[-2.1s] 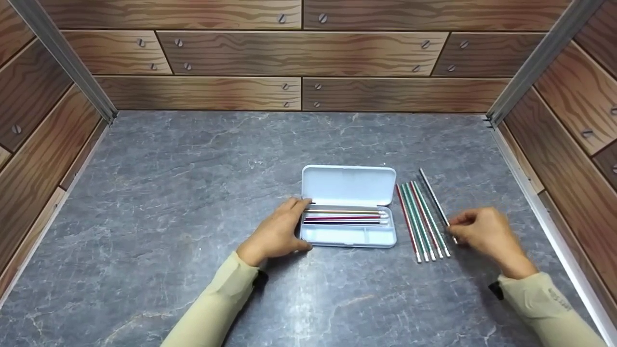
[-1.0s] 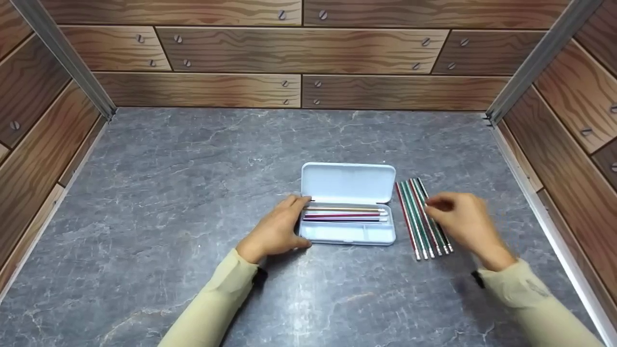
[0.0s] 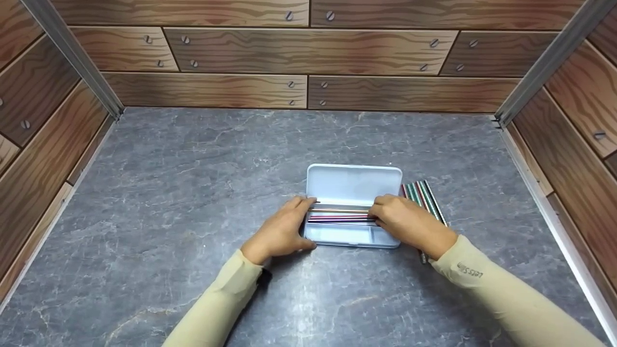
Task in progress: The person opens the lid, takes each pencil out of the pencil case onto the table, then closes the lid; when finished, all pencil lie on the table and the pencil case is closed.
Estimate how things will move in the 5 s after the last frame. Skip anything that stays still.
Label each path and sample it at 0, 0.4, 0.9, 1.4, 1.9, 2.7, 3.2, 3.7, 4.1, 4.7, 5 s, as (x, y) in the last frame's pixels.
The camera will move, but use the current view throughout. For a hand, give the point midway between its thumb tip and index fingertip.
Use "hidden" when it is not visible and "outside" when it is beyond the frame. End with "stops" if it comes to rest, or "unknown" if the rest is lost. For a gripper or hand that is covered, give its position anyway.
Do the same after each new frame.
dark blue striped pencil: (349, 222) (349, 219) (349, 214) (370, 195) (426, 190) (448, 217) stops
right hand: (380, 222) (381, 221) (385, 220) (400, 217) (445, 218) (462, 240) (458, 222) (393, 211) (379, 220) (375, 224) (376, 224)

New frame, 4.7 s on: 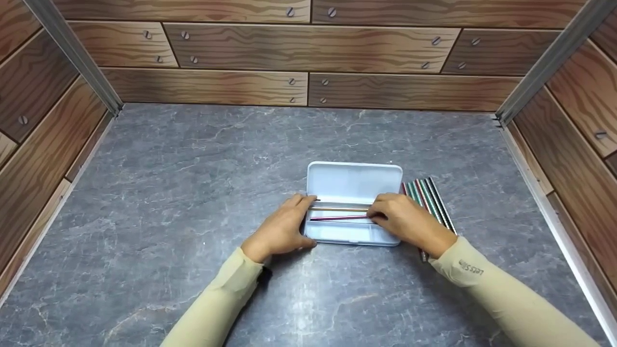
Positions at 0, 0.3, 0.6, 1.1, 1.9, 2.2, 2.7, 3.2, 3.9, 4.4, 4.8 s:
red striped pencil: (350, 218) (350, 218) (351, 218) (349, 212) (423, 192) (451, 205) (454, 214) stops
right hand: (376, 222) (376, 222) (377, 221) (381, 219) (439, 216) (461, 226) (466, 232) (463, 227) (379, 217) stops

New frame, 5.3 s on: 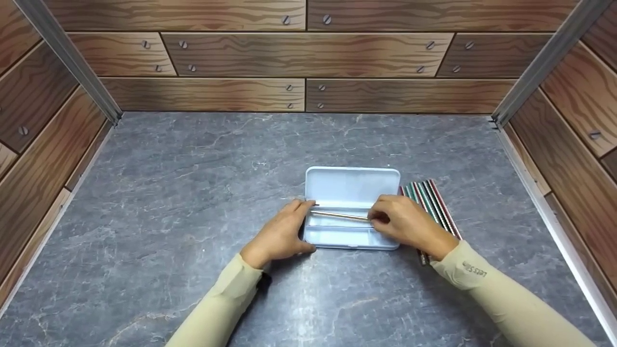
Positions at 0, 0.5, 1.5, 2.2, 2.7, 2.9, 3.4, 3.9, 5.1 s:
yellow striped pencil: (350, 217) (369, 201) (455, 214) stops
dark gray pencil: hidden hidden hidden hidden hidden (346, 227) (348, 226) (348, 225) (391, 182)
right hand: (378, 223) (400, 221) (466, 231) (459, 226) (390, 223) (380, 229) (376, 230) (374, 231) (410, 208)

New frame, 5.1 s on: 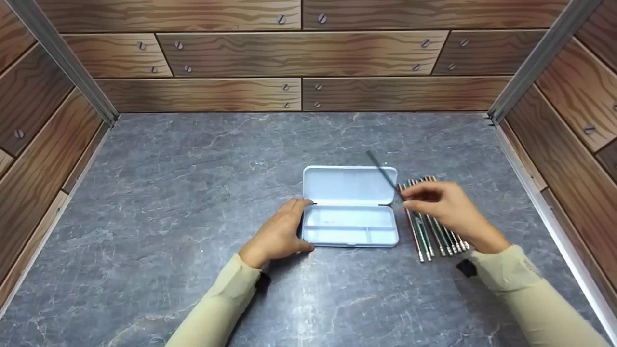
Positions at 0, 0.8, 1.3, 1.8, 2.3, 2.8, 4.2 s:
dark gray pencil: (389, 180) (460, 204) (456, 213) stops
light blue pencil case: (350, 206) (350, 206) (350, 206) (350, 206) (350, 206) (350, 207) (349, 222)
right hand: (408, 205) (466, 218) (465, 226) (465, 227) (438, 197) (401, 171) (397, 233)

